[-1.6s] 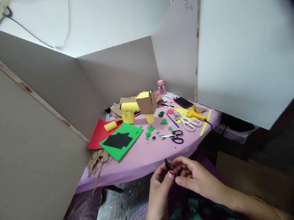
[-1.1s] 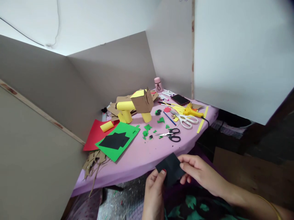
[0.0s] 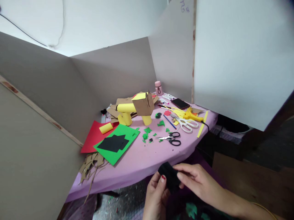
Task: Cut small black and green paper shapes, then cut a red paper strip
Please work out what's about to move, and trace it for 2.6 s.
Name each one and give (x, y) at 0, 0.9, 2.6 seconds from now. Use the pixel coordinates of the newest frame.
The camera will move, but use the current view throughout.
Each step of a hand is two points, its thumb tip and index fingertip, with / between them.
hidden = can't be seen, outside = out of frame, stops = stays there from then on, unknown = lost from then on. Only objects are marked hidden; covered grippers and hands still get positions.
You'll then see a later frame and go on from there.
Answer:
black paper piece: (169, 175) (165, 175) (165, 182)
left hand: (166, 175)/(167, 168) (162, 175)/(167, 176) unknown
right hand: (176, 173)/(168, 169) (172, 178)/(172, 182) (164, 188)/(176, 192)

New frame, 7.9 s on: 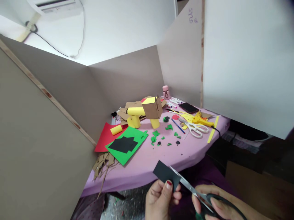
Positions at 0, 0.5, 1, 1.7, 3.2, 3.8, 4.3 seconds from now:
black paper piece: (166, 174) (171, 176) (175, 178) (162, 161) (187, 183) (185, 182) (184, 181)
black-handled scissors: (199, 195) (199, 194) (201, 195) (186, 148) (182, 139) stops
left hand: (175, 182)/(175, 188) (179, 185)/(181, 191) (183, 188)/(186, 200) (168, 163)/(165, 170) (186, 192)/(186, 194) (186, 185)/(182, 190) (185, 183)/(178, 183)
right hand: (211, 198)/(198, 213) (205, 189)/(195, 206) (200, 184)/(194, 202) (184, 153)/(183, 147) (186, 179)/(186, 186) (187, 177)/(181, 183) (186, 178)/(181, 182)

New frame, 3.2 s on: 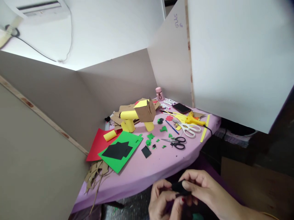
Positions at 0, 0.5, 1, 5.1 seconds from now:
black paper piece: (181, 188) (179, 187) (178, 186) (178, 183)
left hand: (180, 199)/(181, 201) (179, 191)/(176, 197) (179, 188)/(173, 189) unknown
right hand: (179, 185)/(180, 192) (180, 183)/(176, 190) (180, 183)/(176, 188) (177, 183)/(190, 190)

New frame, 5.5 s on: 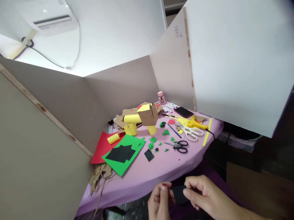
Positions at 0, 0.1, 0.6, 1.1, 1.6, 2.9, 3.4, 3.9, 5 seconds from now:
black paper piece: (180, 194) (181, 192) (184, 193) (180, 193) (182, 190) (180, 194) (185, 199) (186, 202) (185, 197)
left hand: (168, 186)/(173, 187) (174, 188)/(176, 191) (180, 193)/(181, 197) (180, 193)/(177, 189) (180, 192)/(180, 202) (178, 201)/(180, 205) (182, 203)/(184, 209) (183, 200)/(183, 209) (183, 197)/(181, 198)
right hand: (180, 192)/(193, 202) (179, 192)/(193, 202) (182, 201)/(194, 210) (182, 193)/(192, 205) (183, 193)/(189, 200) (185, 187)/(190, 198) (184, 198)/(195, 217) (186, 203)/outside (186, 198)/(192, 209)

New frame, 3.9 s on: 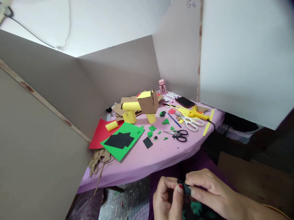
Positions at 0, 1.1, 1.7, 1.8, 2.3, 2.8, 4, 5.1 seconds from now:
black paper piece: (184, 186) (182, 182) (182, 181) (182, 180) (183, 181) (182, 181) (181, 178) (184, 184)
left hand: (181, 185)/(181, 192) (182, 182)/(179, 183) (185, 186)/(178, 177) (185, 186)/(178, 177) (185, 185)/(180, 178) (185, 185)/(179, 177) (183, 181)/(183, 188) (181, 195)/(189, 194)
right hand: (184, 187)/(196, 204) (184, 182)/(188, 193) (184, 181)/(191, 193) (184, 180)/(192, 193) (184, 186)/(192, 193) (183, 181)/(195, 194) (181, 175)/(188, 185) (181, 179)/(191, 191)

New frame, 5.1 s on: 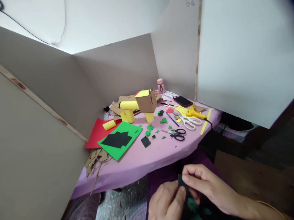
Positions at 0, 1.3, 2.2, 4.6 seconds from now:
black paper piece: (182, 182) (182, 182) (181, 181) (177, 179)
left hand: (178, 194)/(186, 193) (179, 184)/(178, 191) (175, 180)/(179, 191) unknown
right hand: (179, 178)/(188, 189) (183, 183)/(196, 195) (181, 182)/(190, 193) (174, 173)/(186, 188)

